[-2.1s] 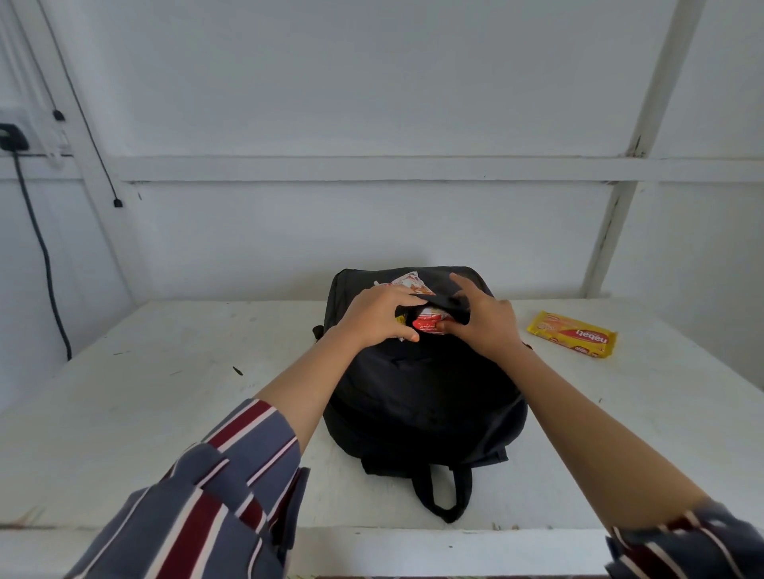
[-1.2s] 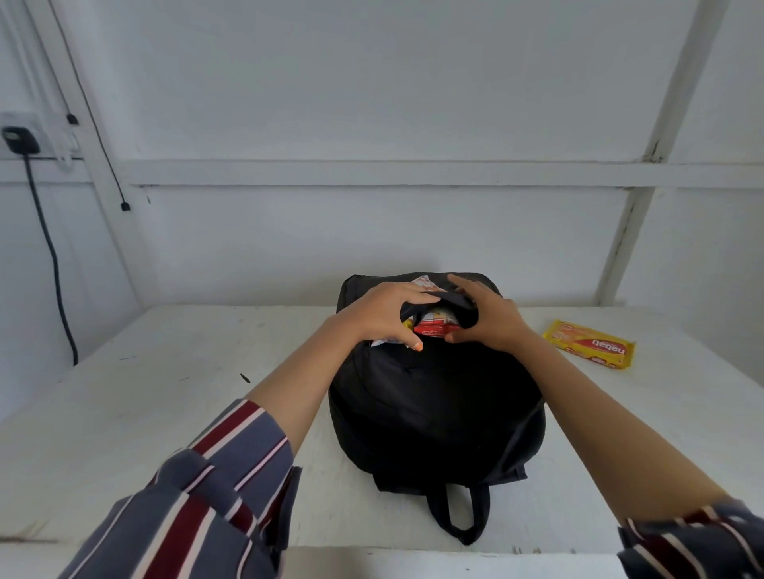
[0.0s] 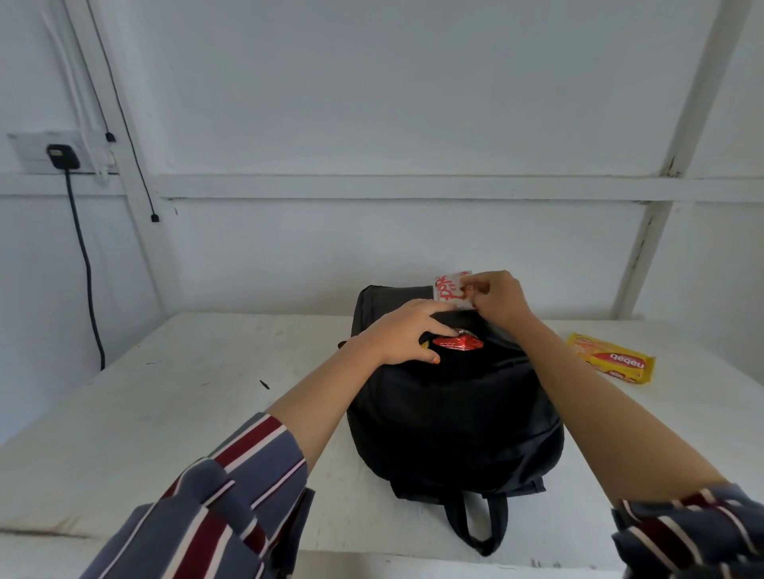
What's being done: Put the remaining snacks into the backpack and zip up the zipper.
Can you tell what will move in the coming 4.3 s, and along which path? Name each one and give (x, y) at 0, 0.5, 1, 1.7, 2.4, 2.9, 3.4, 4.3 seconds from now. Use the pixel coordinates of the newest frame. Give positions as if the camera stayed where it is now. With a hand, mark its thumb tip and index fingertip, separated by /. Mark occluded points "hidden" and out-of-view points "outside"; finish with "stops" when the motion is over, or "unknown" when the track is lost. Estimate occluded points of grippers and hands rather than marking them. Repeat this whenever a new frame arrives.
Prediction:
white snack packet with red lettering: (452, 290) (541, 297) (528, 328) (489, 333) (481, 324) (483, 332) hidden hidden
left hand: (440, 357)/(458, 327) (475, 355)/(485, 332) (467, 333)/(490, 302) (470, 346)/(489, 298) (456, 332)/(488, 298) stops
right hand: (477, 291)/(464, 280) (557, 307)/(550, 293) (553, 341)/(533, 323) (500, 334)/(503, 318) (484, 362)/(466, 346) (491, 350)/(462, 335) (472, 345)/(449, 334) (462, 355)/(443, 358)

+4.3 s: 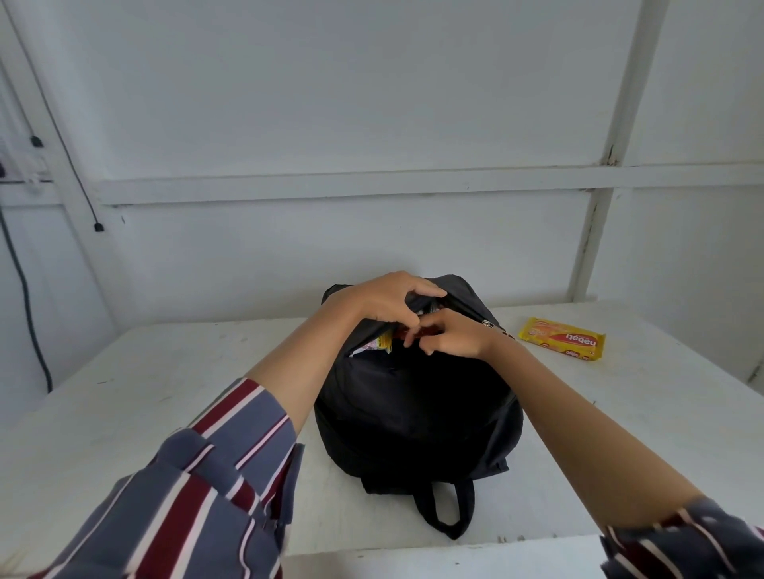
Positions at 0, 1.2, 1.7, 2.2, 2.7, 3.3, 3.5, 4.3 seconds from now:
black backpack: (418, 387) (417, 387) (419, 387) (420, 387) (415, 381) (413, 368) stops
yellow Nabati wafer pack: (562, 339) (562, 339) (562, 339) (562, 339) (578, 335) (591, 331) (590, 331) (579, 329)
left hand: (414, 325)/(445, 292) (370, 321)/(399, 308) (372, 319)/(413, 309) (397, 344)/(429, 339) (487, 318)/(505, 300) (576, 325)/(556, 310) (577, 338)/(552, 325) (551, 337)/(530, 310)
right hand: (424, 347)/(406, 351) (414, 355)/(398, 363) (428, 353)/(406, 355) (451, 347)/(428, 338) (529, 330)/(520, 320) (611, 346)/(605, 331) (609, 353)/(604, 335) (588, 346)/(586, 325)

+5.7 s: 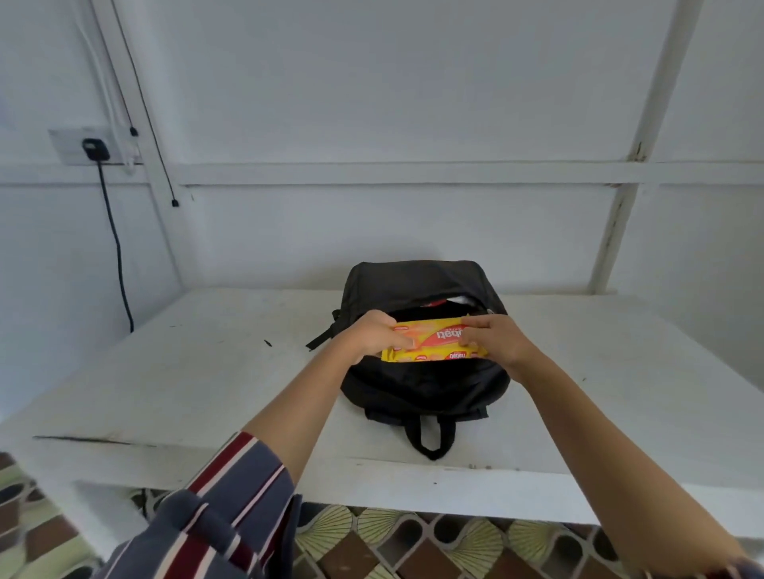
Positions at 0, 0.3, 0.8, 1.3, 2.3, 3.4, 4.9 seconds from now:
yellow Nabati wafer pack: (434, 339) (435, 321) (428, 304) (421, 296) (417, 301) (413, 295) (410, 297)
left hand: (414, 345)/(407, 341) (419, 359)/(408, 326) (406, 325)/(389, 306) (400, 314)/(394, 281) (403, 323)/(409, 282) (407, 316)/(413, 276) (389, 287)/(397, 290)
right hand: (456, 338)/(456, 322) (445, 339)/(449, 311) (445, 319)/(466, 290) (438, 313)/(445, 272) (438, 325)/(427, 281) (440, 314)/(432, 284) (438, 321)/(427, 311)

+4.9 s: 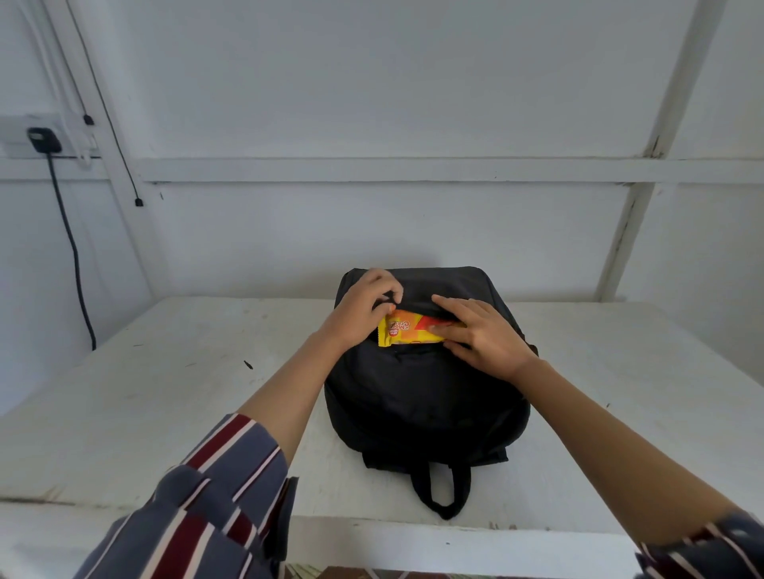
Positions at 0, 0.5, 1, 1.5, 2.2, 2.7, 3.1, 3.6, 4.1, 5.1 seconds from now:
yellow Nabati wafer pack: (420, 328) (416, 331) (413, 328) (423, 326) (421, 328) (419, 322) (455, 330) (455, 330) (455, 330) hidden
left hand: (389, 305)/(398, 308) (389, 292)/(408, 282) (411, 325)/(412, 290) (391, 340)/(409, 284) (398, 335)/(410, 298) (411, 339)/(417, 304) (450, 340)/(447, 318) (503, 346)/(489, 325) (509, 324)/(499, 323) (462, 325)/(451, 332)
right hand: (446, 343)/(432, 331) (450, 336)/(433, 326) (451, 345)/(433, 326) (438, 341)/(445, 287) (444, 336)/(439, 283) (450, 331)/(450, 284) (507, 345)/(494, 319) (506, 333)/(507, 338) (511, 333)/(502, 328) (482, 334)/(476, 302)

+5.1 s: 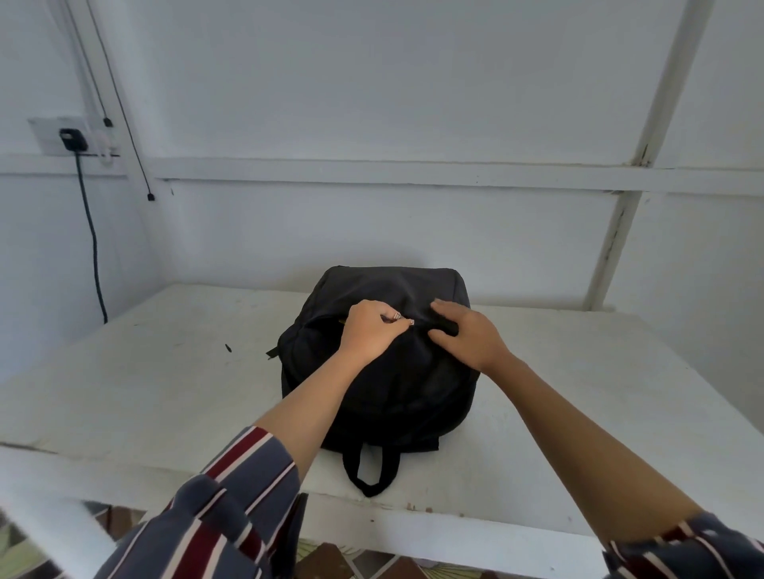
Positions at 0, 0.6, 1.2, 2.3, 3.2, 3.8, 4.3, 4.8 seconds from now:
left hand: (411, 320)/(402, 326) (371, 314)/(358, 326) (347, 307)/(338, 318) (301, 315)/(284, 329) (458, 346)/(463, 317) (459, 354)/(460, 332) (467, 376)/(469, 349) (464, 392)/(466, 382)
right hand: (430, 329)/(430, 300) (408, 329)/(410, 295) (394, 323)/(387, 298) (371, 322)/(366, 301) (506, 345)/(492, 328) (482, 360)/(474, 351) (489, 391)/(481, 371) (468, 390)/(473, 386)

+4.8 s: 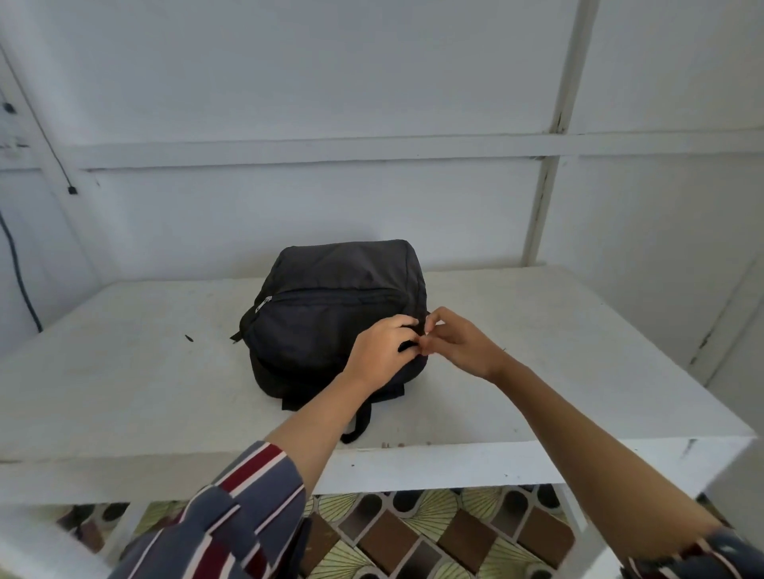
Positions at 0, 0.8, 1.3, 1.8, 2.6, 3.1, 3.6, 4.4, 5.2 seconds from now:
black backpack: (339, 321) (340, 323) (341, 322) (342, 321) (329, 325) (329, 321) (331, 322) (321, 319) (331, 321)
left hand: (421, 342)/(422, 335) (407, 340)/(405, 340) (401, 343)/(391, 349) (370, 359)/(357, 371) (311, 370)/(301, 377) (293, 371)/(282, 377) (248, 371)/(238, 375) (242, 340)/(234, 337) (253, 309)/(250, 310)
right hand: (424, 340)/(428, 335) (419, 348)/(416, 340) (422, 335)/(419, 334) (424, 338)/(419, 334) (370, 360)/(375, 339) (333, 361)/(346, 362) (276, 382)/(271, 348) (265, 346)/(267, 353) (250, 355)/(259, 351)

